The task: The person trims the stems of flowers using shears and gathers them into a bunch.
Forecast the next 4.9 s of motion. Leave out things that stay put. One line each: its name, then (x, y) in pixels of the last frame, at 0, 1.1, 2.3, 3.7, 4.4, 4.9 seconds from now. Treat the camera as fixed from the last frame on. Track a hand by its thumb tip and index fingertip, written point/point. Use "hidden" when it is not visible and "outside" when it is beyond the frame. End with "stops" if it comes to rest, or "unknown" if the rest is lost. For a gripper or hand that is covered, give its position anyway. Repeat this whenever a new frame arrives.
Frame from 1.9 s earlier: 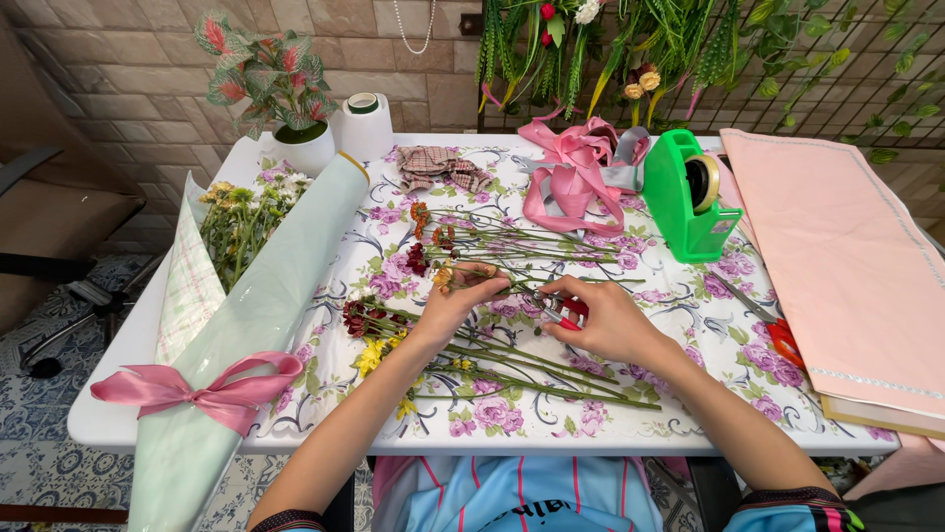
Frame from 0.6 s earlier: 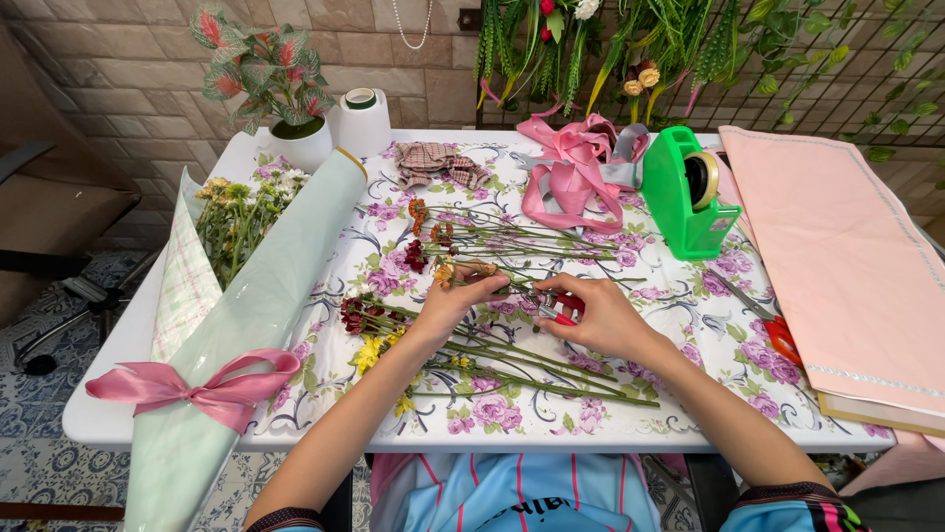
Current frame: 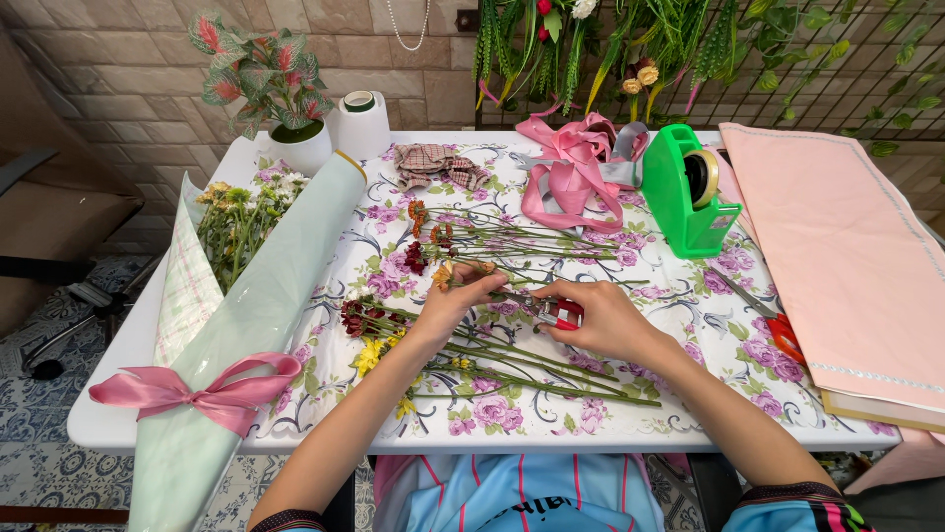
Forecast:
red-handled shears: (557, 310) (559, 304) (557, 300) (520, 282) (536, 261) (562, 258)
orange flower stem: (509, 288) (510, 285) (500, 274) (493, 280) (494, 278) (494, 268)
left hand: (503, 278)/(499, 274) (507, 287)/(502, 281) (469, 256)/(484, 242) (481, 272)/(476, 285) (481, 261)/(480, 281) (466, 254)/(470, 258)
right hand: (547, 329)/(535, 298) (547, 324)/(537, 290) (544, 319)/(535, 278) (516, 290)/(497, 253) (529, 280)/(514, 242) (550, 288)/(540, 242)

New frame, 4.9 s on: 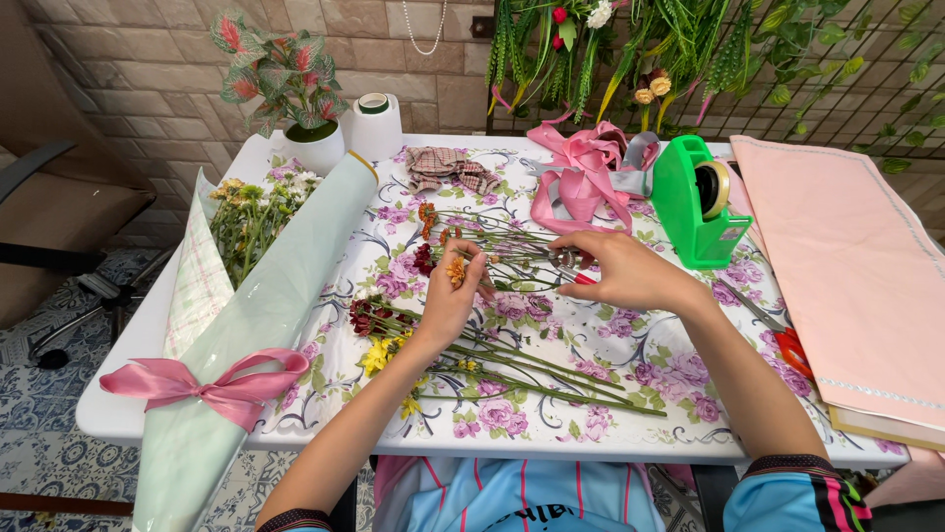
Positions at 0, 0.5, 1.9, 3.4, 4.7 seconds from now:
red-handled shears: (573, 265) (552, 305) (556, 283) stops
right hand: (561, 293)/(551, 248) (544, 335)/(518, 298) (546, 309)/(533, 264) (544, 304)/(530, 270) (547, 302)/(527, 273)

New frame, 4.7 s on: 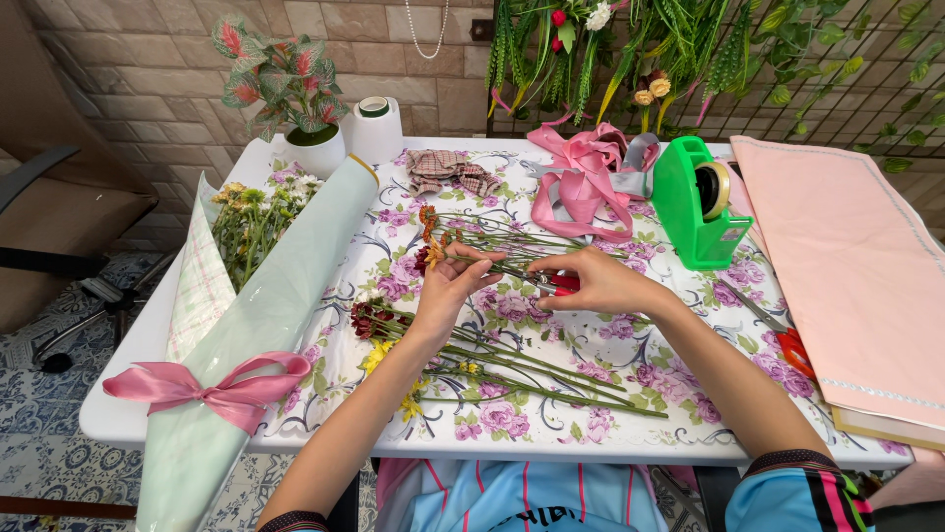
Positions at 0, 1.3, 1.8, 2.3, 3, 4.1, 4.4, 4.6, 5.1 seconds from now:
red-handled shears: (555, 279) (561, 276) (556, 295) (550, 305) (551, 294) (561, 284) (558, 282) (555, 272) (542, 276)
left hand: (489, 261)/(486, 260) (491, 259)/(490, 258) (490, 260)/(494, 259) (494, 262)/(496, 254) (498, 268)/(496, 261) (498, 274)/(502, 254) (504, 276)/(507, 265) (494, 266)/(495, 259) (485, 266)/(485, 265)
right hand: (548, 304)/(529, 275) (554, 300)/(535, 268) (554, 318)/(537, 278) (547, 336)/(521, 289) (543, 322)/(520, 275) (551, 317)/(524, 279) (550, 313)/(518, 275) (546, 300)/(527, 250) (547, 291)/(527, 254)

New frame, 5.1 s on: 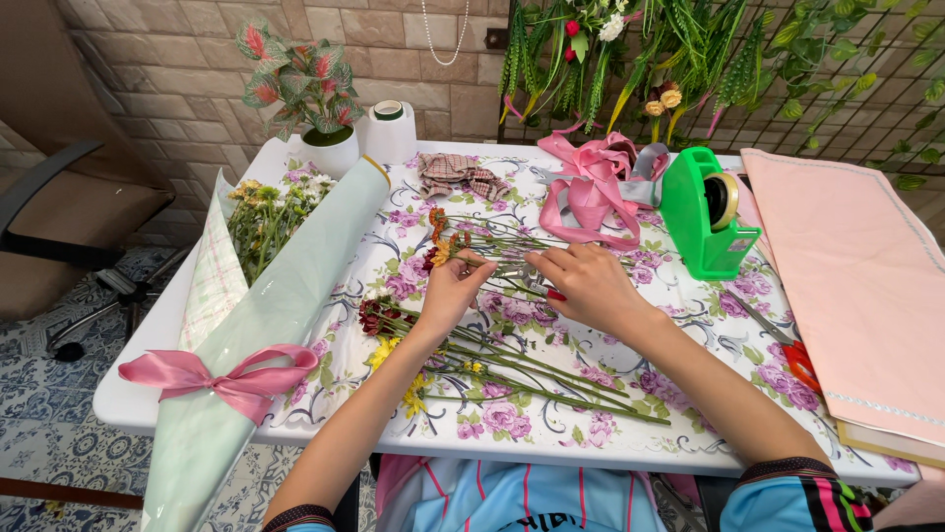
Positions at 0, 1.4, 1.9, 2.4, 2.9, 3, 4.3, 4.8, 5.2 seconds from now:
red-handled shears: (546, 281) (542, 279) (543, 280) (562, 301) (584, 281) (586, 282) (546, 308) stops
orange flower stem: (508, 273) (501, 272) (502, 272) (508, 270) (519, 247) (519, 247) (502, 263) stops
left hand: (491, 269)/(491, 269) (483, 264)/(485, 268) (485, 262)/(484, 270) (493, 267)/(491, 261) (448, 243)/(442, 224) (466, 250)/(463, 232) (472, 253)/(475, 249) (477, 251)/(480, 244) (477, 252)/(491, 239)
right hand: (550, 296)/(532, 258) (550, 285)/(531, 258) (549, 290)/(532, 256) (561, 326)/(533, 287) (578, 310)/(562, 272) (579, 310)/(561, 273) (551, 334)/(530, 292) (546, 338)/(523, 297) (541, 342)/(522, 299)

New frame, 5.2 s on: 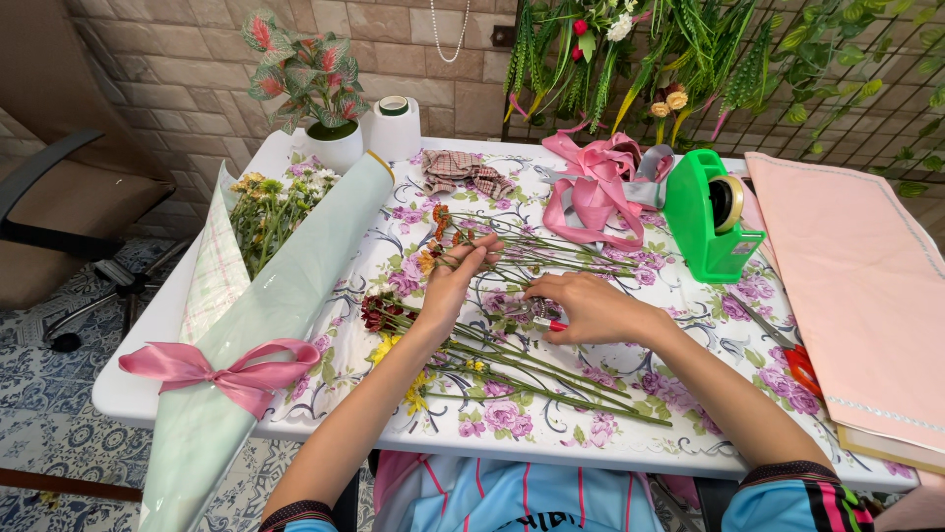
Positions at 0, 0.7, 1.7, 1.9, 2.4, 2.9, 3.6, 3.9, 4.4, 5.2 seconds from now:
red-handled shears: (548, 313) (535, 254) (533, 253) (532, 253) (535, 254) (536, 253) (540, 248) (542, 248) (577, 263) (620, 282)
orange flower stem: (502, 265) (507, 281) (515, 286) (514, 285) (512, 284) (512, 283) (517, 285) (518, 285) (511, 282) (518, 243)
left hand: (482, 249)/(496, 237) (491, 254)/(514, 254) (510, 257)/(508, 250) (497, 261)/(517, 271) (494, 258)/(510, 267) (493, 259)/(511, 260) (499, 263)/(514, 266) (498, 264)/(514, 266) (492, 254)/(508, 256) (434, 222)/(429, 209)
right hand: (545, 341)/(526, 297) (531, 263)/(518, 226) (543, 258)/(519, 234) (547, 258)/(524, 236) (549, 262)/(523, 232) (544, 265)/(526, 226) (534, 270)/(519, 226) (538, 271)/(522, 229) (564, 289)/(547, 244) (617, 305)/(603, 262)

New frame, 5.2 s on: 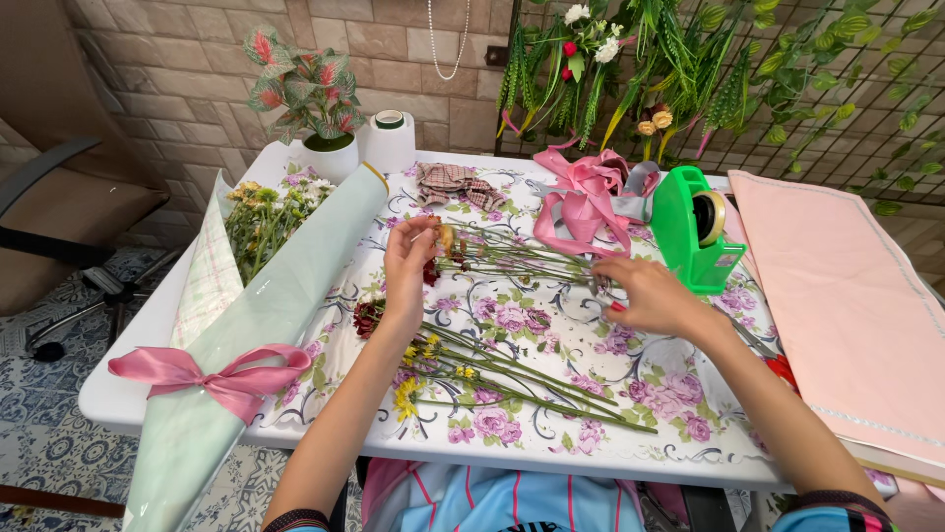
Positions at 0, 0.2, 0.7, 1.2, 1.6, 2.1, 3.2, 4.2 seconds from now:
red-handled shears: (608, 293) (596, 281) (579, 277) (574, 306) (556, 324) (546, 301) (625, 304) (671, 368)
left hand: (429, 231)/(424, 220) (452, 240)/(456, 231) (503, 312)/(501, 296) (530, 311)/(534, 280) (523, 328)/(530, 312) (496, 303)/(500, 282) (529, 406)/(527, 395) (542, 373)/(539, 370)
right hand: (606, 315)/(592, 273) (592, 299)/(579, 263) (577, 295)/(561, 255) (578, 323)/(559, 286) (566, 342)/(536, 305) (554, 318)/(527, 281) (616, 308)/(606, 314) (659, 391)/(655, 391)

